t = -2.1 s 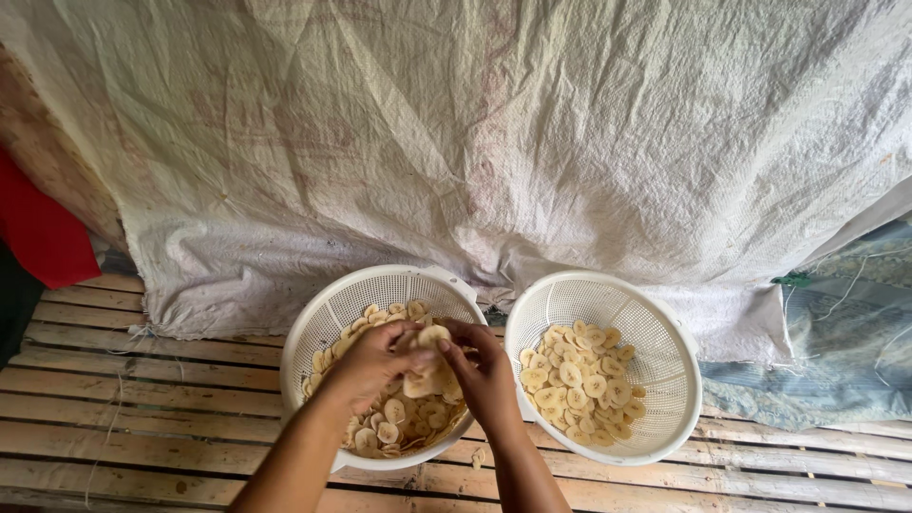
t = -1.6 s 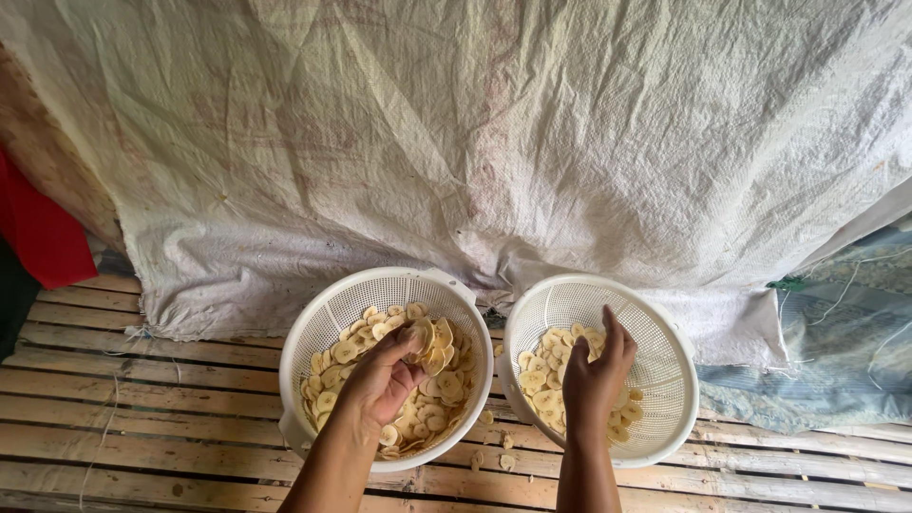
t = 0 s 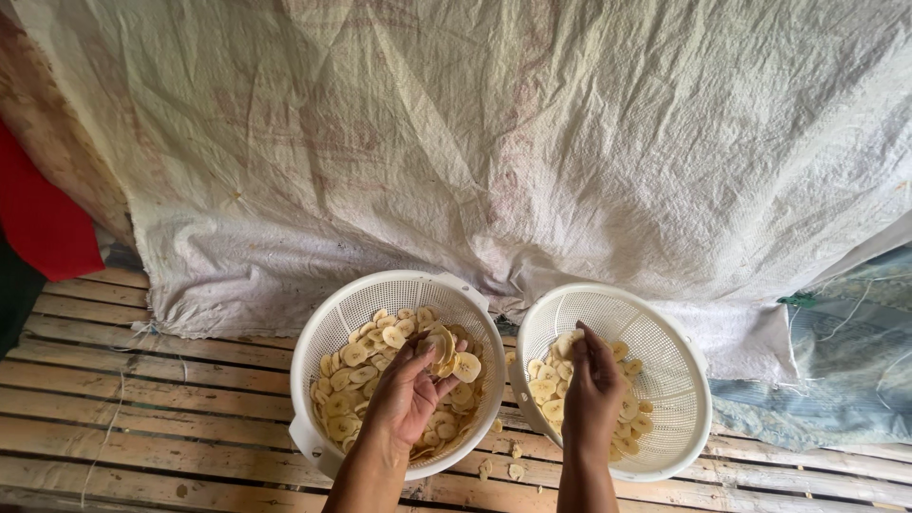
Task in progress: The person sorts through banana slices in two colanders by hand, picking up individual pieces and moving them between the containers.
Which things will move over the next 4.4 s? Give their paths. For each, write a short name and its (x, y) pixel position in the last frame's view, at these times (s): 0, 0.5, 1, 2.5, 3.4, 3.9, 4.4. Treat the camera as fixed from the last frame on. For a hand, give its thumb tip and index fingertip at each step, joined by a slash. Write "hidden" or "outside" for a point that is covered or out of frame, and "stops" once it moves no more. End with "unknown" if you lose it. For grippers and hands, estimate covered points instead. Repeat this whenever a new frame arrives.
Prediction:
handful of banana slices: (447, 353) (447, 355) (445, 353) (441, 352) (449, 350) (467, 359) (471, 357)
left hand: (432, 349)/(437, 330) (430, 351)/(435, 329) (435, 350)/(443, 331) (428, 350)/(440, 333) (435, 351)/(441, 333) (456, 366)/(467, 337) (448, 359)/(464, 335)
right hand: (579, 346)/(576, 327) (514, 360)/(515, 341) (496, 359)/(491, 358) (494, 368)/(494, 368) (567, 349)/(565, 337) (491, 364)/(484, 350) (487, 376)/(494, 348)

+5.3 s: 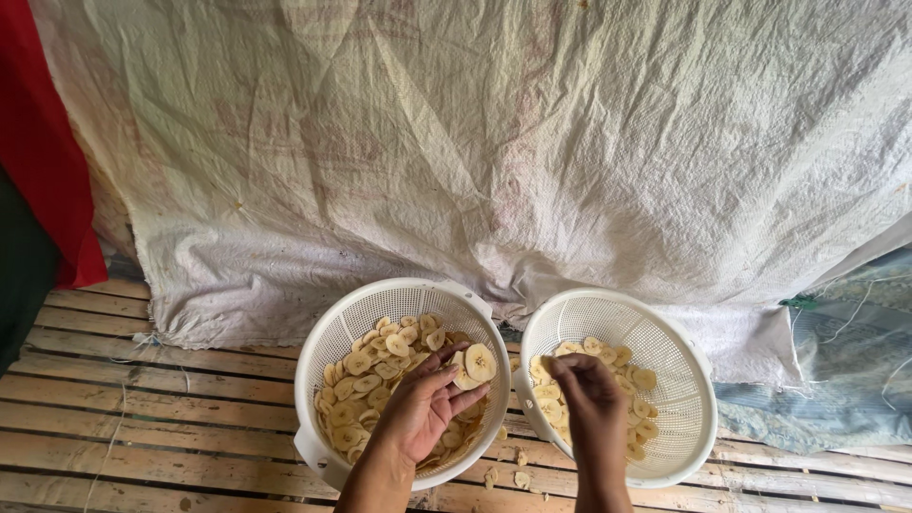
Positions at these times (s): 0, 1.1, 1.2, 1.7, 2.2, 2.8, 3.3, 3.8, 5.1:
handful of banana slices: (473, 366) (475, 368) (476, 367) (475, 369) (475, 364) (478, 378) (478, 386) (476, 384) (467, 383)
left hand: (453, 368)/(468, 347) (464, 376)/(474, 352) (468, 377)/(475, 351) (451, 366)/(472, 346) (451, 364)/(469, 343) (462, 369)/(474, 355) (464, 375)/(477, 358) (466, 374)/(470, 354) (477, 386)/(480, 363)
right hand: (554, 371)/(554, 368) (489, 392)/(484, 370) (490, 396)/(486, 373) (577, 361)/(577, 350) (481, 379)/(487, 365) (528, 375)/(529, 354) (501, 392)/(497, 388) (517, 388)/(522, 372) (516, 388)/(511, 378)

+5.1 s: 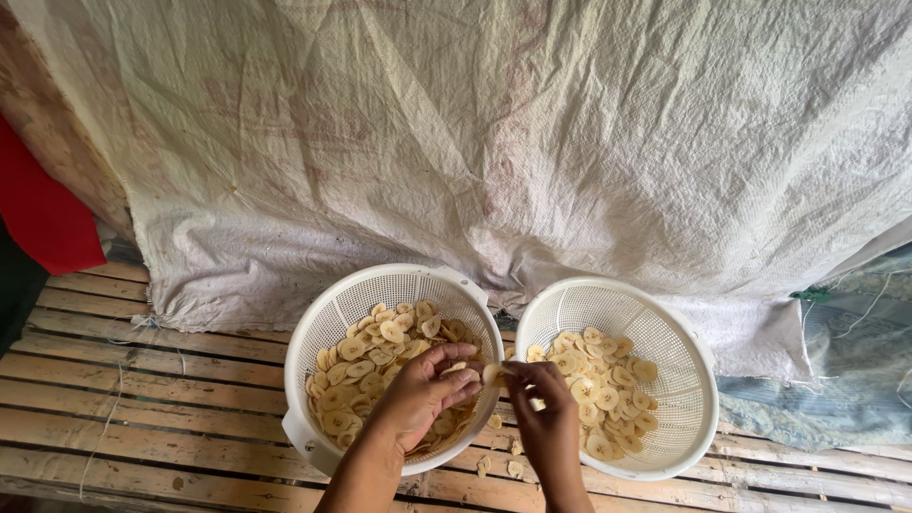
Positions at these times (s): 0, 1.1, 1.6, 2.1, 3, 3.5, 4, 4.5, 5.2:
handful of banana slices: (459, 373) (459, 367) (471, 387) (488, 393) hidden hidden hidden hidden hidden
handful of banana slices: hidden hidden hidden hidden (400, 324) (430, 337) (450, 355) (462, 371) (452, 360)
left hand: (468, 377)/(473, 354) (466, 374)/(479, 362) (482, 396)/(491, 362) (489, 403)/(489, 345) (376, 349)/(396, 324) (429, 339)/(437, 328) (450, 368)/(462, 365) (459, 370)/(471, 365) (451, 363)/(464, 356)
right hand: (509, 380)/(503, 369) (525, 377)/(520, 367) (490, 386)/(483, 385) (540, 373)/(537, 358) (626, 368)/(622, 358) (564, 363)/(566, 352) (465, 389)/(460, 365) (529, 368)/(527, 351) (479, 390)/(481, 377)

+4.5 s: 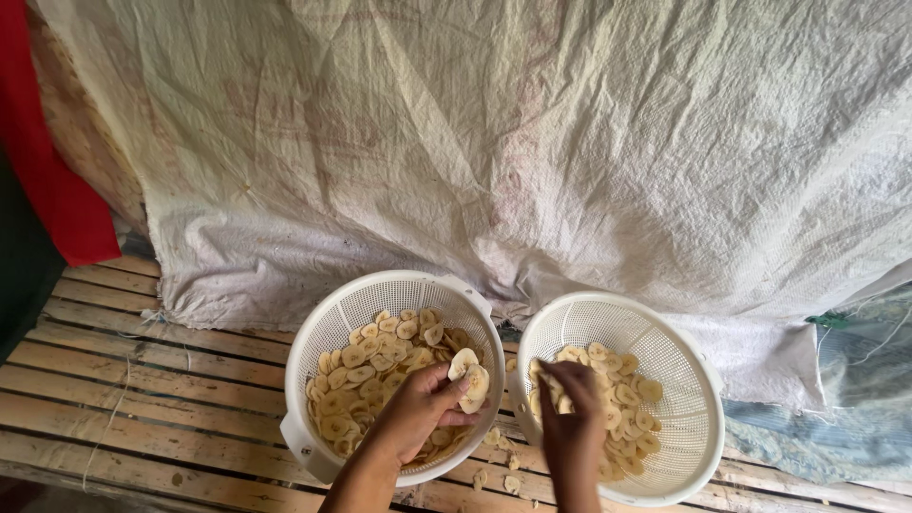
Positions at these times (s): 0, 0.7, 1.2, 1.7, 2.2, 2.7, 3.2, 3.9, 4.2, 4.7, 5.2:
handful of banana slices: (469, 379) (459, 368) (464, 369) (464, 371) (480, 390) (474, 384) (472, 389) (478, 391) (490, 386) hidden hidden
left hand: (466, 378)/(478, 373) (458, 371)/(471, 365) (460, 371)/(470, 362) (461, 374)/(475, 366) (482, 405)/(493, 392) (457, 390)/(478, 365) (459, 386)/(476, 358) (466, 401)/(466, 345) (481, 398)/(470, 328) (387, 390)/(393, 357) (386, 420)/(407, 375)
right hand: (536, 379)/(535, 362) (485, 399)/(488, 386) (495, 383)/(505, 357) (509, 382)/(503, 372) (498, 383)/(497, 365) (491, 387)/(498, 354) (553, 369)/(553, 358) (534, 373)/(527, 367) (507, 391)/(508, 374) (581, 370)/(576, 362) (563, 375)/(560, 368)

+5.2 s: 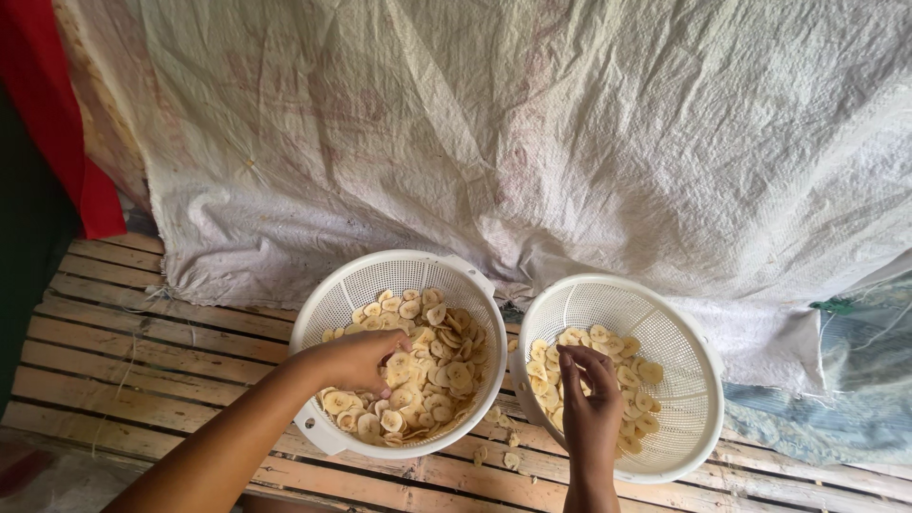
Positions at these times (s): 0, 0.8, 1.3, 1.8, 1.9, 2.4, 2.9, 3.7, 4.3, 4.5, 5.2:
handful of banana slices: hidden (385, 391) (384, 340) (435, 335) (442, 333) (455, 342) (457, 349) (452, 339) (456, 341) stops
left hand: (384, 400)/(406, 356) (375, 427)/(395, 391) (385, 327)/(387, 318) (434, 339)/(436, 330) (443, 338)/(446, 326) (446, 338)/(458, 339) (440, 339)/(449, 332) (450, 346)/(450, 330) (448, 346)/(452, 333) (450, 348)/(453, 336) (459, 354)/(461, 338)
right hand: (563, 359)/(560, 353) (568, 360)/(564, 352) (559, 357)/(554, 348) (461, 365)/(450, 336) (470, 362)/(461, 337) (468, 374)/(467, 361) (496, 350)/(495, 334) (570, 344)/(575, 332) (491, 363)/(491, 354) (566, 348)/(567, 337) (547, 352)/(545, 339)

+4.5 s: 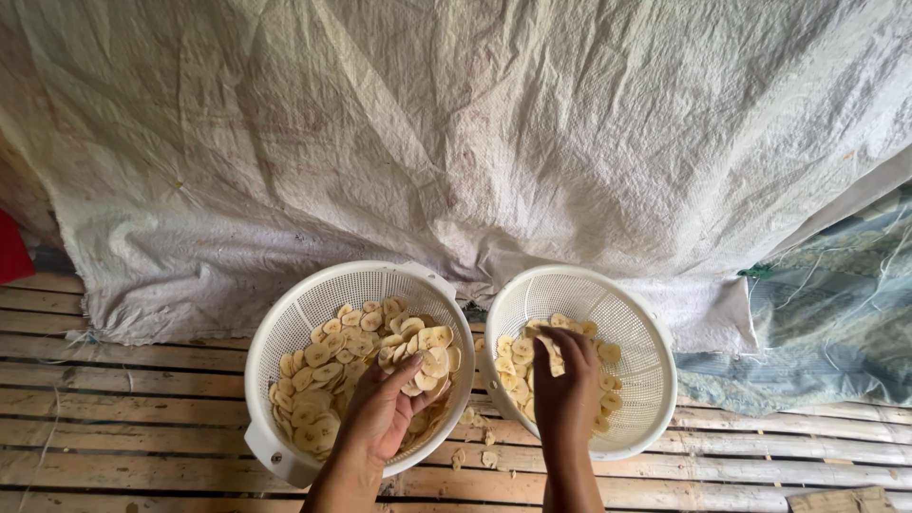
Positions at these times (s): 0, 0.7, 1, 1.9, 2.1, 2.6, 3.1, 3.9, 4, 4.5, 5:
left hand: (416, 361)/(417, 348) (425, 365)/(426, 349) (422, 365)/(425, 350) (429, 365)/(432, 359) (429, 367)/(431, 354) (443, 384)/(443, 363) (417, 357)/(423, 350) (416, 359)/(423, 345) (420, 360)/(429, 347) stops
right hand: (529, 345)/(530, 335) (511, 352)/(508, 339) (459, 384)/(464, 354) (446, 357)/(451, 343) (511, 338)/(509, 328) (423, 364)/(420, 345) (470, 390)/(470, 370) (533, 338)/(528, 324) (534, 338)/(533, 324) (532, 332)/(528, 319) (489, 348)/(481, 340)

